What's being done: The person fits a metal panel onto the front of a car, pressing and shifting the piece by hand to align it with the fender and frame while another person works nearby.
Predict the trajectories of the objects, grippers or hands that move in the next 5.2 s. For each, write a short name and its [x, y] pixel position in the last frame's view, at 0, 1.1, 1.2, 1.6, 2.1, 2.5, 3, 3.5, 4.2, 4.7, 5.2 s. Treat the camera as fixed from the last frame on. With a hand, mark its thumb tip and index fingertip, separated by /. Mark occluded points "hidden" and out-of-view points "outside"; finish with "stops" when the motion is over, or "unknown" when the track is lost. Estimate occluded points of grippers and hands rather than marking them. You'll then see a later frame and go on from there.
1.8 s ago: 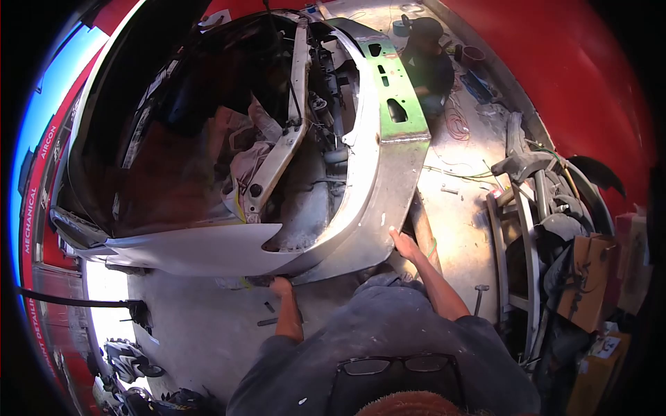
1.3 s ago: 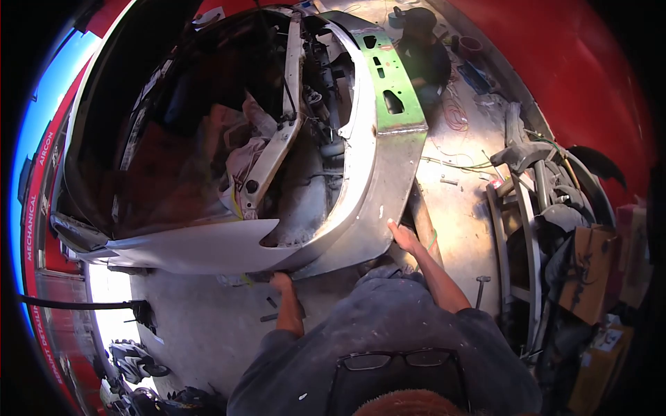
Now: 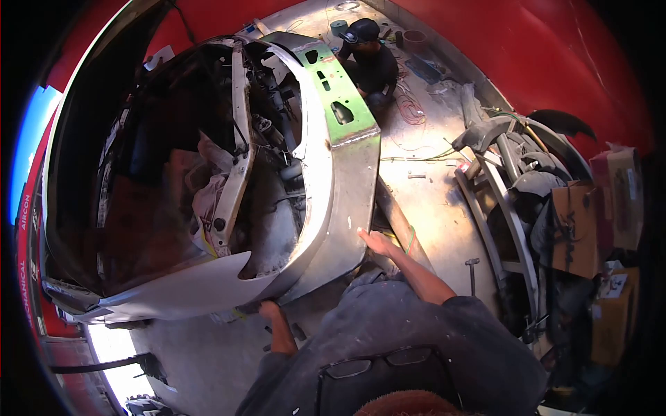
right hand: [360, 231]/[366, 241] [360, 229]/[365, 238] [360, 229]/[365, 239] [360, 229]/[365, 240] [358, 229]/[365, 240] [359, 229]/[365, 237] [363, 234]/[369, 238] [361, 225]/[364, 226] [364, 210]/[368, 220] stops

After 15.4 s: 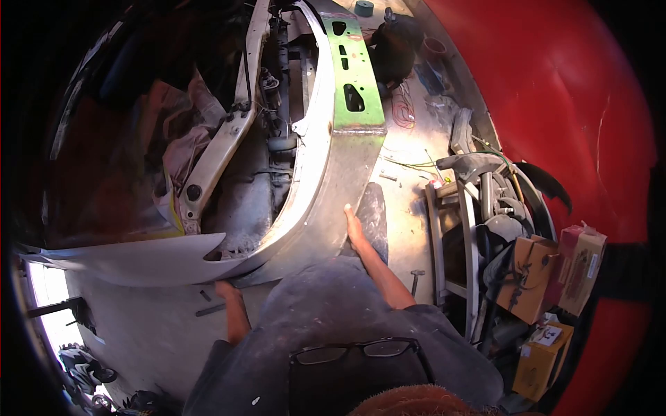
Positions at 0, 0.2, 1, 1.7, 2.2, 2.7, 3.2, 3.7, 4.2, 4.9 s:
left hand: [215, 275]/[217, 273] [214, 274]/[218, 272] [212, 276]/[216, 276] [213, 278]/[215, 279] [219, 308]/[222, 310] [215, 286]/[218, 286] [213, 277]/[220, 277] [214, 278]/[220, 277] [214, 306]/[218, 307] [209, 304]/[212, 307]

